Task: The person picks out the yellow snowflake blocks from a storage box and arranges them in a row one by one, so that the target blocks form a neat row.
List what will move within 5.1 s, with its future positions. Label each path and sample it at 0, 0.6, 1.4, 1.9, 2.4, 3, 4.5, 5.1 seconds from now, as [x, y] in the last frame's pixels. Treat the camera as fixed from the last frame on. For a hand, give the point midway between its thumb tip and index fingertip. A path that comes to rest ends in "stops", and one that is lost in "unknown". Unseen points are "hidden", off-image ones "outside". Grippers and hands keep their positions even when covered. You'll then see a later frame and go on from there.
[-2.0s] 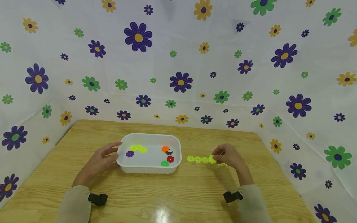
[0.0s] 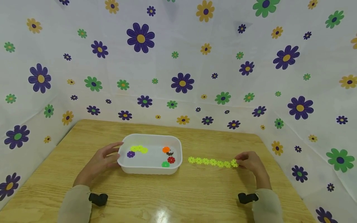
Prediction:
right hand: [236, 159] [236, 160] [235, 161] [236, 161] [235, 159] [219, 153] [165, 147] [150, 150]

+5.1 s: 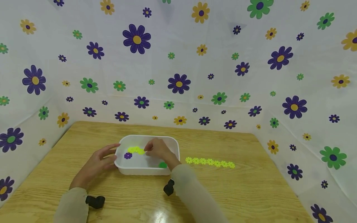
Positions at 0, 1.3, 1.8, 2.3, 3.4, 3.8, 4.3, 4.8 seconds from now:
yellow snowflake block: [141, 151] [139, 156] [139, 156] [142, 159] [155, 154] [161, 153] [169, 152] [182, 153]
right hand: [148, 151] [141, 155] [141, 156] [144, 155] [156, 150] [162, 149] [170, 149] [183, 149]

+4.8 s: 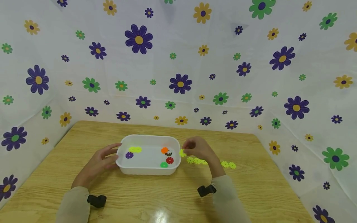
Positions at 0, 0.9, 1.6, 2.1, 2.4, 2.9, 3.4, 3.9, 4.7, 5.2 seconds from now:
yellow snowflake block: [183, 153] [203, 154] [215, 157] [219, 157] [223, 157] [228, 158] [233, 159] [237, 161] [240, 164] [240, 166]
right hand: [184, 149] [204, 151] [215, 154] [220, 154] [223, 154] [228, 154] [233, 155] [238, 156] [241, 160] [241, 162]

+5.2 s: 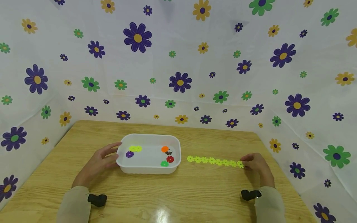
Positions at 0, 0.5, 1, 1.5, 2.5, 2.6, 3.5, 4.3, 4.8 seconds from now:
right hand: [242, 160] [241, 159] [241, 159] [241, 158] [208, 150] [203, 149] [169, 146] [147, 149] [140, 150]

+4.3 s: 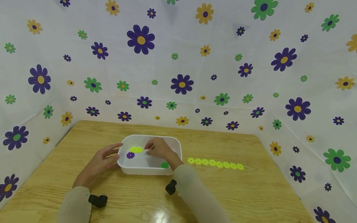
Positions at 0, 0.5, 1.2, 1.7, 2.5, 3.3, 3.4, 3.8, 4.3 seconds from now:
yellow snowflake block: [139, 149] [139, 151] [141, 158] [146, 157] [160, 153] [180, 152] [183, 152] [193, 153] [205, 154]
right hand: [148, 150] [141, 151] [143, 155] [147, 153] [162, 150] [181, 149] [183, 149] [193, 149] [206, 151]

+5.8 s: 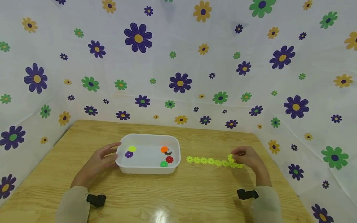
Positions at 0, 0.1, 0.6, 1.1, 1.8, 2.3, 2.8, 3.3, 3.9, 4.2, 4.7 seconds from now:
yellow snowflake block: [231, 158] [233, 158] [240, 161] [244, 164] stops
right hand: [231, 155] [233, 155] [241, 157] [245, 160] [247, 161] [247, 161] [246, 161] [247, 160] [240, 151] [227, 150] [204, 146]

